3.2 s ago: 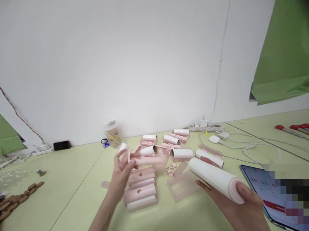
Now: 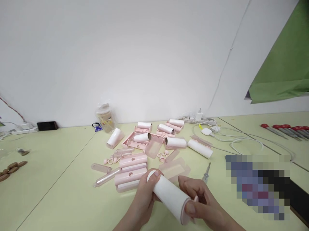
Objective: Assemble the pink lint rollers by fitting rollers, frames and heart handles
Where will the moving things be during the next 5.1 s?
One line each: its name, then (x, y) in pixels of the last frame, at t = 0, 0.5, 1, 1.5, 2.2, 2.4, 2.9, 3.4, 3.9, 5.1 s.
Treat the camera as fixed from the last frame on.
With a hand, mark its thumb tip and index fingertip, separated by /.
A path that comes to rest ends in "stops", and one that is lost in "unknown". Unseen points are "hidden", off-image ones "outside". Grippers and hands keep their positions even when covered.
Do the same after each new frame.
white lint roll: (168, 194) (170, 196) (165, 191) (168, 198) (170, 202) (168, 198) (163, 174) (211, 153) (183, 190) (130, 206)
pink roller frame: (192, 207) (195, 210) (189, 199) (196, 210) (199, 219) (195, 214) (184, 179) (218, 163) (180, 178) (130, 195)
translucent roller cover: (174, 169) (174, 169) (174, 169) (174, 169) (174, 169) (174, 169) (175, 170) (176, 171) (183, 196) (131, 210)
left hand: (159, 169)/(160, 178) (162, 169)/(162, 178) (158, 168)/(158, 176) (159, 174)/(159, 178) (161, 172)/(160, 178) (158, 171)/(157, 175) (154, 168)/(149, 164) (171, 191)/(176, 183) (180, 203)/(165, 171) (131, 205)/(110, 173)
right hand: (185, 207)/(199, 202) (183, 206)/(202, 208) (179, 207)/(195, 202) outside/(203, 210) outside/(207, 218) (179, 223)/(202, 218) (174, 186)/(171, 163) (218, 154)/(214, 144) (180, 182)/(168, 172) (135, 215)/(118, 171)

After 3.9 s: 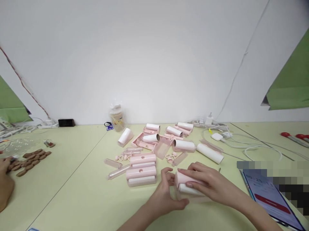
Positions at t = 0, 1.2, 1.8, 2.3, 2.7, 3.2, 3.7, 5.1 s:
white lint roll: (192, 189) (141, 199) (149, 181) stops
pink roller frame: (189, 178) (140, 189) (147, 173) stops
translucent roller cover: (192, 196) (141, 204) (149, 184) stops
white lint roll: (184, 146) (184, 146) (184, 146) (191, 141) (185, 178) (193, 177) (208, 165) (179, 180)
translucent roller cover: (183, 150) (183, 150) (186, 148) (188, 146) (186, 184) (186, 172) (190, 172) (206, 189)
round pink end cap: hidden hidden hidden hidden hidden hidden (198, 158) (192, 161)
left hand: (188, 203)/(174, 171) (140, 200)/(122, 168) (142, 180)/(137, 154) (176, 193)/(163, 159) (185, 165)/(173, 153) (193, 154)/(181, 152) (188, 177)/(175, 155) (179, 157)/(173, 151)
right hand: (189, 182)/(177, 172) (145, 209)/(130, 166) (162, 158)/(158, 139) (187, 144)/(187, 139) (187, 165)/(177, 168) (188, 162)/(182, 166) (201, 155)/(200, 154) (197, 158)/(193, 153)

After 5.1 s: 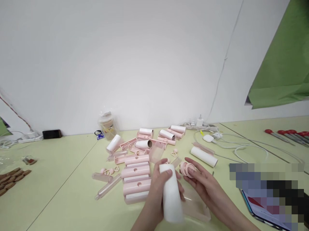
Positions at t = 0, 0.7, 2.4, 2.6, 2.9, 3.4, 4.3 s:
white lint roll: (171, 192) (181, 206) (192, 215) (186, 201) (189, 198) (206, 176) (205, 173)
round pink end cap: (184, 169) (181, 175) (194, 228) (195, 225) (199, 222) (220, 190) (214, 189)
round pink end cap: (190, 170) (191, 176) hidden hidden hidden (187, 161) hidden
left hand: (170, 167)/(165, 159) (186, 182)/(180, 168) unknown
right hand: (188, 166)/(185, 160) (190, 172)/(184, 176) (193, 191)/(172, 187) (208, 219)/(173, 178) (196, 228)/(177, 168) (220, 183)/(199, 157) (215, 187)/(199, 157)

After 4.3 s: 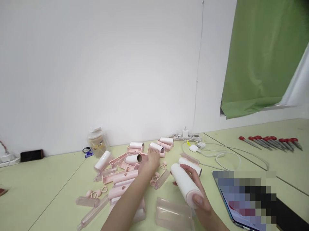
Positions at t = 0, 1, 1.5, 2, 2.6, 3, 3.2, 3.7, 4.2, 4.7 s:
white lint roll: (185, 184) (188, 183) (192, 182) (170, 209) (166, 197) (165, 199) (163, 201) (163, 202) (165, 201) (163, 190)
pink roller frame: hidden (163, 147) (158, 179) (159, 210) (150, 198) (150, 202) (151, 205) (165, 215) (169, 218) (163, 202)
round pink end cap: (195, 198) (198, 197) (204, 198) (185, 230) (182, 211) (184, 211) (183, 210) (181, 208) (183, 206) (181, 189)
round pink end cap: hidden hidden (177, 165) (163, 173) (146, 183) (143, 186) (141, 191) (142, 191) stops
left hand: (162, 159)/(161, 154) (162, 149)/(160, 145) (146, 153)/(157, 158) (149, 185)/(155, 188) (147, 183)/(146, 178) (149, 187)/(145, 182) (150, 191)/(150, 179) (153, 185)/(154, 189) (154, 187)/(155, 192) (155, 190)/(148, 183)
right hand: (194, 196)/(182, 168) (197, 191)/(184, 166) (204, 192)/(189, 164) outside/(164, 183) (182, 209)/(166, 188) (183, 210)/(172, 209) (181, 205)/(174, 209) (179, 202)/(188, 209) (179, 196)/(191, 211) (173, 193)/(169, 177)

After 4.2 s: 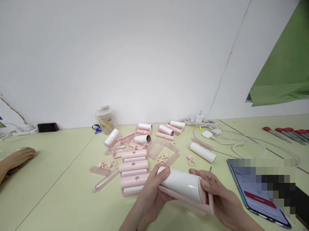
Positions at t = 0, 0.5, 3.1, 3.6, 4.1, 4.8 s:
white lint roll: (180, 183) (176, 171) (122, 210) stops
pink roller frame: (184, 200) (176, 183) (123, 199) stops
round pink end cap: (202, 191) (198, 173) hidden hidden hidden hidden
white lint roll: (166, 130) (166, 130) (166, 130) (166, 128) (183, 193) (179, 195)
translucent roller cover: hidden hidden (165, 135) (165, 132) (182, 201) (181, 204)
left hand: (168, 168)/(167, 172) (170, 171)/(160, 163) (117, 210)/(106, 183) unknown
right hand: (201, 181)/(210, 197) (188, 176)/(182, 160) (162, 153)/(157, 148) (169, 129)/(170, 126) (195, 200)/(187, 186) (169, 136)/(169, 136)

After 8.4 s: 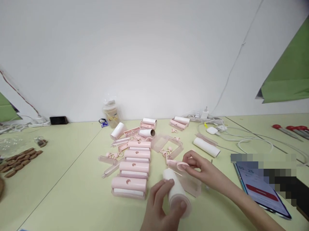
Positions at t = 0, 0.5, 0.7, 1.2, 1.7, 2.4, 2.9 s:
white lint roll: (176, 190) (182, 193) (181, 193) (219, 149) (220, 145) (191, 170) (189, 168)
pink roller frame: (174, 164) (174, 164) (174, 164) (188, 161) (192, 144) (186, 182) (176, 166)
round pink end cap: (181, 206) (204, 186) (214, 178) (236, 158) (237, 153) (207, 185) (207, 184)
round pink end cap: (182, 166) (172, 167) (171, 166) (199, 139) hidden hidden (169, 149)
right hand: (181, 166)/(182, 166) (180, 168)/(169, 168) (200, 217)/(169, 165) (231, 156)/(211, 136) (237, 146)/(218, 134) (213, 190)/(185, 154) (213, 186)/(183, 152)

